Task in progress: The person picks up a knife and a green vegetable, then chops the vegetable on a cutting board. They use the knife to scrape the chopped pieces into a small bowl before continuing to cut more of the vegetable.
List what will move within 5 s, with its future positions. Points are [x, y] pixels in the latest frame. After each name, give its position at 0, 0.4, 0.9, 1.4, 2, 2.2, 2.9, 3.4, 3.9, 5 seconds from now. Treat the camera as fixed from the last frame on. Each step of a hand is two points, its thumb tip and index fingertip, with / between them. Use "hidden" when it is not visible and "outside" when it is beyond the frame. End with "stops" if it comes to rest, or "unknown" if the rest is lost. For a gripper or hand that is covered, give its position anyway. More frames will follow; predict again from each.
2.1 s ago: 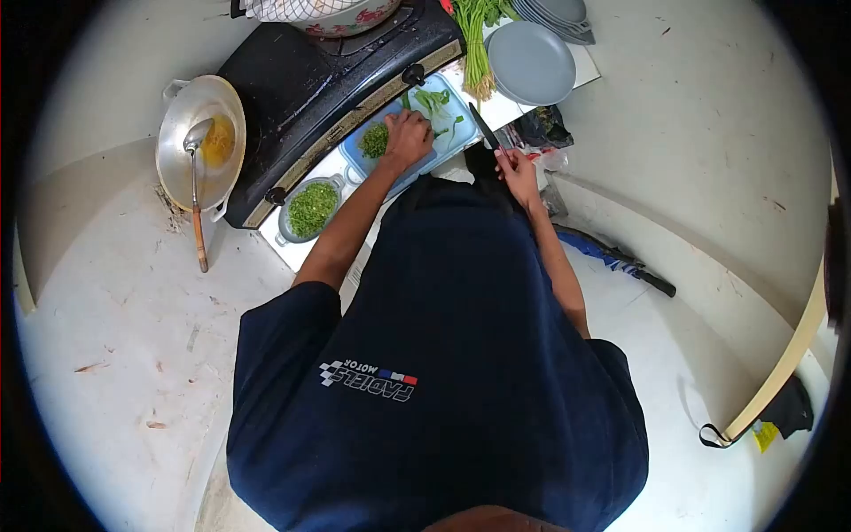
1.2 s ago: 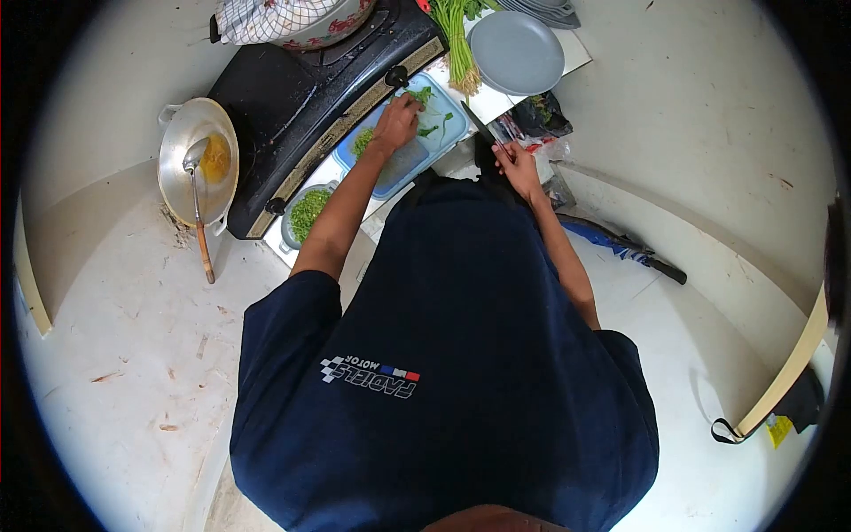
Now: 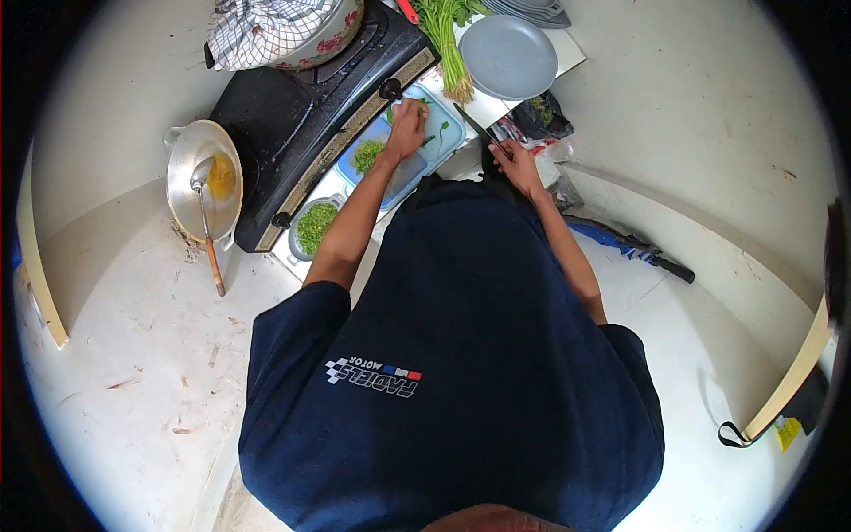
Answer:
red-handled kitchen knife: [477, 129] [469, 121] [406, 74] [402, 85] [393, 104] [385, 110] [349, 129] [396, 164] [393, 175] [393, 179]
small green vegetable sprig: [420, 104] [406, 111] [406, 106] [403, 118] [398, 131] [391, 143] [367, 167] [371, 193] stops
left hand: [423, 120]/[427, 114] [399, 103]/[398, 95] [407, 114]/[403, 101] [398, 125]/[396, 114] [396, 136]/[396, 124] [389, 146]/[391, 134] [366, 178]/[372, 174] [371, 201]/[370, 195] stops
right hand: [492, 148]/[496, 153] [482, 141]/[486, 145] [411, 102]/[418, 103] [407, 116]/[407, 108] [399, 133]/[401, 127] [389, 144]/[390, 135] [362, 163]/[361, 151] [411, 172]/[416, 169] [413, 179]/[420, 170] [414, 178]/[421, 167]

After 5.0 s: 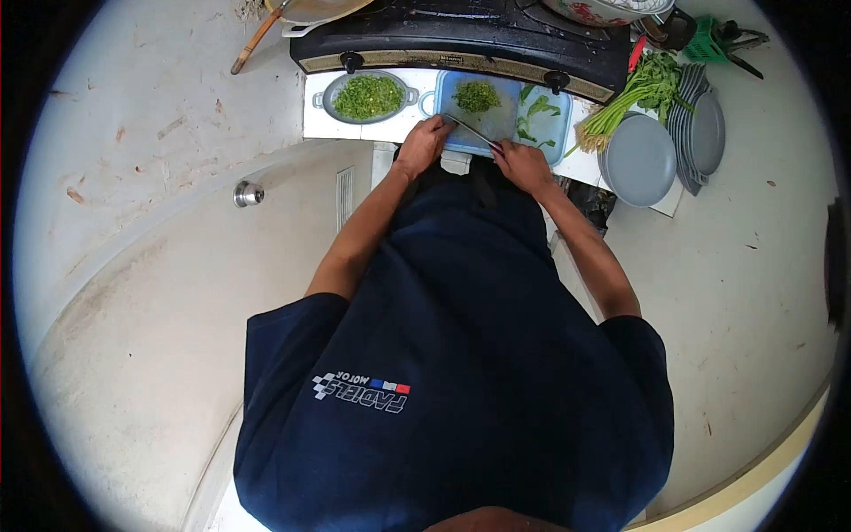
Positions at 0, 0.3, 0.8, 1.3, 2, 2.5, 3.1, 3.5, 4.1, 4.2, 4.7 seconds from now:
right hand: [494, 153]/[506, 151] [485, 147]/[496, 144] [485, 148]/[495, 148] [495, 152]/[505, 150] [493, 157]/[503, 156] [492, 154]/[502, 153] [481, 151]/[493, 150] [489, 154]/[500, 154] [478, 154]/[489, 153] [484, 157]/[495, 157] [485, 161]/[496, 160]

